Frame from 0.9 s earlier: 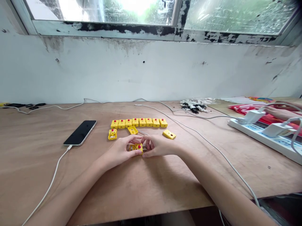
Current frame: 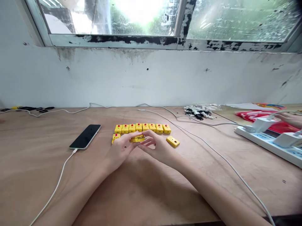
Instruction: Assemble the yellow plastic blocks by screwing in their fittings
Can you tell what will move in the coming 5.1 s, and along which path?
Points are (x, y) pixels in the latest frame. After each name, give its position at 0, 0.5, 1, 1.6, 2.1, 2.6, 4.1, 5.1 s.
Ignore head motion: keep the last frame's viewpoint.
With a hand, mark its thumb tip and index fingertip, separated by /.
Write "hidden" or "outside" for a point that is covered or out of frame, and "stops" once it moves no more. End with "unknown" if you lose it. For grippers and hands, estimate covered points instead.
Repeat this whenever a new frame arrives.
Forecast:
open yellow plastic block with red button: (138, 139) (138, 137) (139, 137) (139, 136) (138, 138) (138, 155) (133, 158) (134, 158)
screwdriver with purple and red handle: (149, 141) (152, 142) (152, 142) (152, 143) (153, 142) (154, 142) (147, 134) (148, 133)
left hand: (138, 142)/(142, 133) (136, 141)/(138, 134) (137, 140)/(138, 136) (135, 139)/(136, 133) (139, 140)/(137, 134) (136, 149)/(142, 145) (136, 158)/(128, 154) (134, 144)/(135, 145)
right hand: (139, 145)/(139, 138) (142, 142)/(141, 137) (142, 142)/(141, 138) (143, 140)/(143, 137) (142, 144)/(138, 141) (157, 142)/(158, 142) (148, 131)/(149, 129) (152, 130)/(152, 126)

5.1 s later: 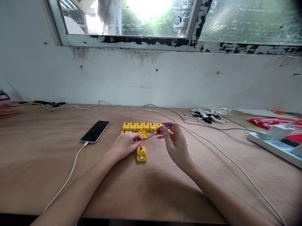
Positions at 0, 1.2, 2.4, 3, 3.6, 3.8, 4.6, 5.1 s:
open yellow plastic block with red button: (142, 154) (142, 154) (142, 154) (142, 154) (143, 154) (143, 155) (146, 157) (150, 157)
left hand: (141, 142)/(142, 142) (144, 145)/(145, 143) (144, 145)/(144, 146) (144, 154)/(142, 148) (145, 154)/(143, 150) (146, 154)/(144, 149) (148, 156)/(146, 151) (152, 157)/(149, 152)
right hand: (163, 128)/(162, 125) (165, 127)/(163, 124) (164, 128)/(162, 125) (160, 131)/(157, 122) (159, 133)/(155, 124) (159, 132)/(156, 124) (156, 132)/(157, 123) (160, 130)/(161, 123)

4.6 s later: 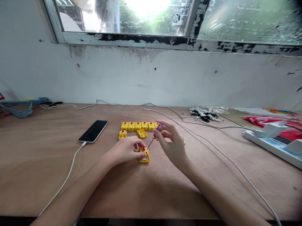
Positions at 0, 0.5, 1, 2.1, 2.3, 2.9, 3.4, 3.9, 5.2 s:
left hand: (147, 155)/(145, 150) (151, 156)/(148, 151) (150, 156)/(148, 151) (150, 152)/(151, 150) (150, 152)/(151, 150) (151, 152)/(150, 151) (151, 153)/(150, 150) (152, 156)/(150, 151) (152, 158)/(150, 151)
right hand: (155, 132)/(156, 122) (159, 129)/(160, 122) (158, 130)/(159, 123) (157, 130)/(158, 123) (160, 128)/(162, 121) (158, 130)/(158, 124) (159, 127)/(159, 121) (158, 126)/(162, 126) (157, 128)/(153, 122)

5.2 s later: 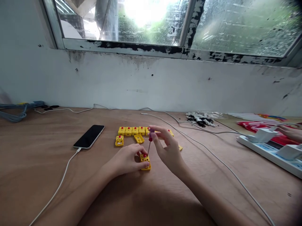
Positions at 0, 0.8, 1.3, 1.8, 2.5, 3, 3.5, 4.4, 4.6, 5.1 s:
left hand: (149, 165)/(147, 157) (149, 164)/(147, 157) (149, 165)/(147, 157) (148, 161)/(147, 158) (148, 160)/(146, 158) (148, 160)/(146, 156) (146, 161)/(138, 160) (142, 161)/(141, 161) (140, 161)/(140, 161) (143, 163)/(139, 165)

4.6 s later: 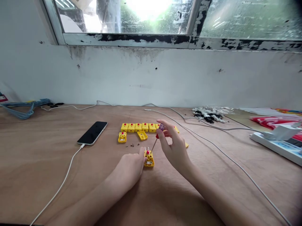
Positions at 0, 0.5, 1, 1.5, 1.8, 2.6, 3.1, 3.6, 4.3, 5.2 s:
screwdriver with purple and red handle: (157, 136) (156, 137) (161, 138) (142, 141) (142, 140) (162, 137) (161, 138) (159, 140) stops
left hand: (144, 158)/(143, 158) (146, 161)/(142, 163) (151, 164)/(144, 161) (149, 166)/(144, 158) (150, 165)/(144, 158) (145, 150)/(146, 149) (145, 151)/(146, 151) (144, 153)/(147, 153) (145, 153)/(148, 154) (144, 154)/(150, 149)
right hand: (158, 131)/(156, 122) (157, 132)/(154, 123) (163, 130)/(165, 126) (143, 137)/(146, 139) (143, 137)/(145, 138) (162, 129)/(163, 126) (162, 130)/(163, 127) (161, 132)/(160, 129) (159, 134)/(158, 129) (159, 134)/(157, 128)

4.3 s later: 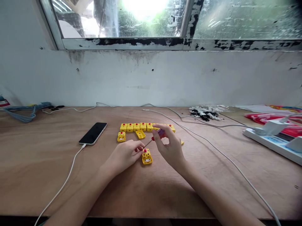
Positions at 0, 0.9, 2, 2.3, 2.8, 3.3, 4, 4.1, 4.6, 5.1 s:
screwdriver with purple and red handle: (153, 139) (153, 139) (151, 140) (150, 140) (151, 139) (151, 140) (149, 141) (149, 141) (148, 141) (146, 136)
left hand: (143, 150)/(145, 152) (141, 152)/(147, 146) (143, 151)/(147, 146) (143, 151)/(147, 146) (143, 151)/(147, 147) (142, 152)/(146, 147) (142, 151)/(146, 148) (141, 151)/(146, 148) (145, 157)/(147, 152) (149, 162)/(146, 154)
right hand: (154, 132)/(153, 127) (154, 132)/(152, 127) (151, 135)/(156, 128) (150, 136)/(154, 129) (151, 135)/(155, 129) (150, 136)/(155, 130) (149, 137)/(153, 130) (149, 137)/(152, 130) (147, 136)/(146, 129) (143, 130)/(137, 125)

